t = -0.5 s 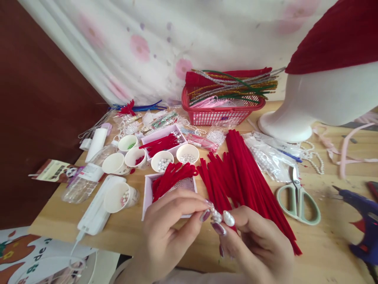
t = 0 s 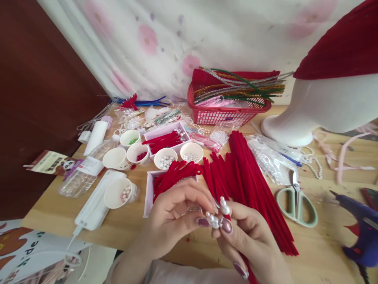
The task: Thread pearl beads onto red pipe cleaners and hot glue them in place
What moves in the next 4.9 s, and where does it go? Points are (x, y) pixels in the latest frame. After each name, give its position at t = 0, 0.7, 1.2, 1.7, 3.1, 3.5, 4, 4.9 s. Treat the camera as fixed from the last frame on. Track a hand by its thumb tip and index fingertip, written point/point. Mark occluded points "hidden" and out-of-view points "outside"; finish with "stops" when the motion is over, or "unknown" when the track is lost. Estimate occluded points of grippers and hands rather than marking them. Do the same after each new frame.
red pipe cleaner with pearls on its tips: (228, 226) (227, 229) (226, 221) (220, 235) (225, 231) (229, 219) (226, 216) (231, 209)
left hand: (213, 214)/(218, 216) (219, 226)/(211, 225) (214, 211)/(209, 213) (212, 238)/(205, 235) (205, 221)/(194, 226) (205, 198)/(196, 208) (187, 190)/(190, 204) (210, 194)/(220, 200)
right hand: (218, 217)/(211, 237) (219, 224)/(215, 241) (220, 218)/(216, 237) (215, 234)/(210, 254) (214, 226)/(208, 245) (211, 216)/(209, 227) (213, 211)/(215, 230) (224, 202)/(216, 223)

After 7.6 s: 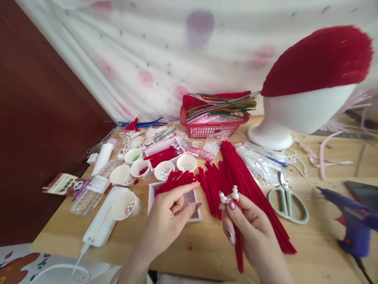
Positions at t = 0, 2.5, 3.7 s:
red pipe cleaner with pearls on its tips: (235, 221) (204, 229) (216, 235)
blue hot glue gun: (352, 215) (352, 215) (310, 248)
left hand: (195, 201)/(202, 196) (211, 239)/(212, 241) (210, 238)/(220, 246)

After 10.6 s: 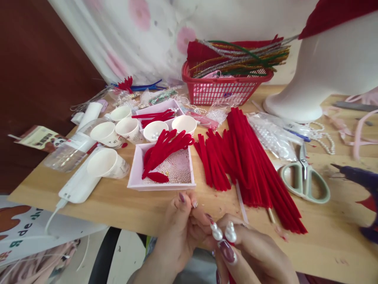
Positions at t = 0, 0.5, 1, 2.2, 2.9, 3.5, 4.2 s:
red pipe cleaner with pearls on its tips: hidden hidden (230, 240) (219, 237) (227, 239) (234, 241) (237, 236)
tiny pearl bead: (194, 205) (197, 204) (198, 197) (199, 211) (210, 218) (216, 220) (215, 208)
left hand: (184, 191)/(193, 208) (189, 195)/(192, 210) (202, 202)/(196, 197) (203, 207)/(201, 211) (212, 211)/(211, 216) (220, 216)/(215, 219) (212, 202)/(213, 206)

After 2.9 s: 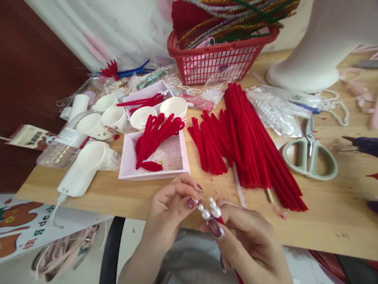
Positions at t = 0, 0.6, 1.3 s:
red pipe cleaner with pearls on its tips: (217, 223) (224, 225) (229, 220)
tiny pearl bead: (198, 204) (205, 205) (205, 193)
left hand: (200, 197)/(200, 201) (208, 201)/(205, 205) (201, 187)/(205, 191)
right hand: (209, 220)/(200, 242) (217, 220)/(204, 241) (221, 211)/(204, 228)

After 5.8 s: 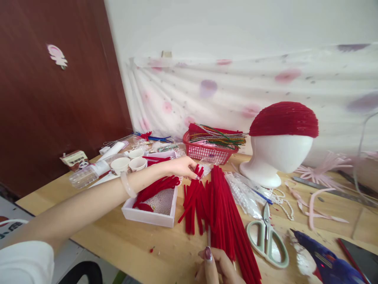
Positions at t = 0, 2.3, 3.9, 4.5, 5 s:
plain folded red pipe cleaner: (197, 175) hidden (209, 205) (208, 207) (206, 207)
white pearl bead: hidden hidden (184, 182) (195, 189) (196, 190)
left hand: (202, 180)/(201, 176) (168, 178)/(170, 173) (186, 180)/(185, 175) (199, 181)/(195, 190) (202, 185)/(197, 192)

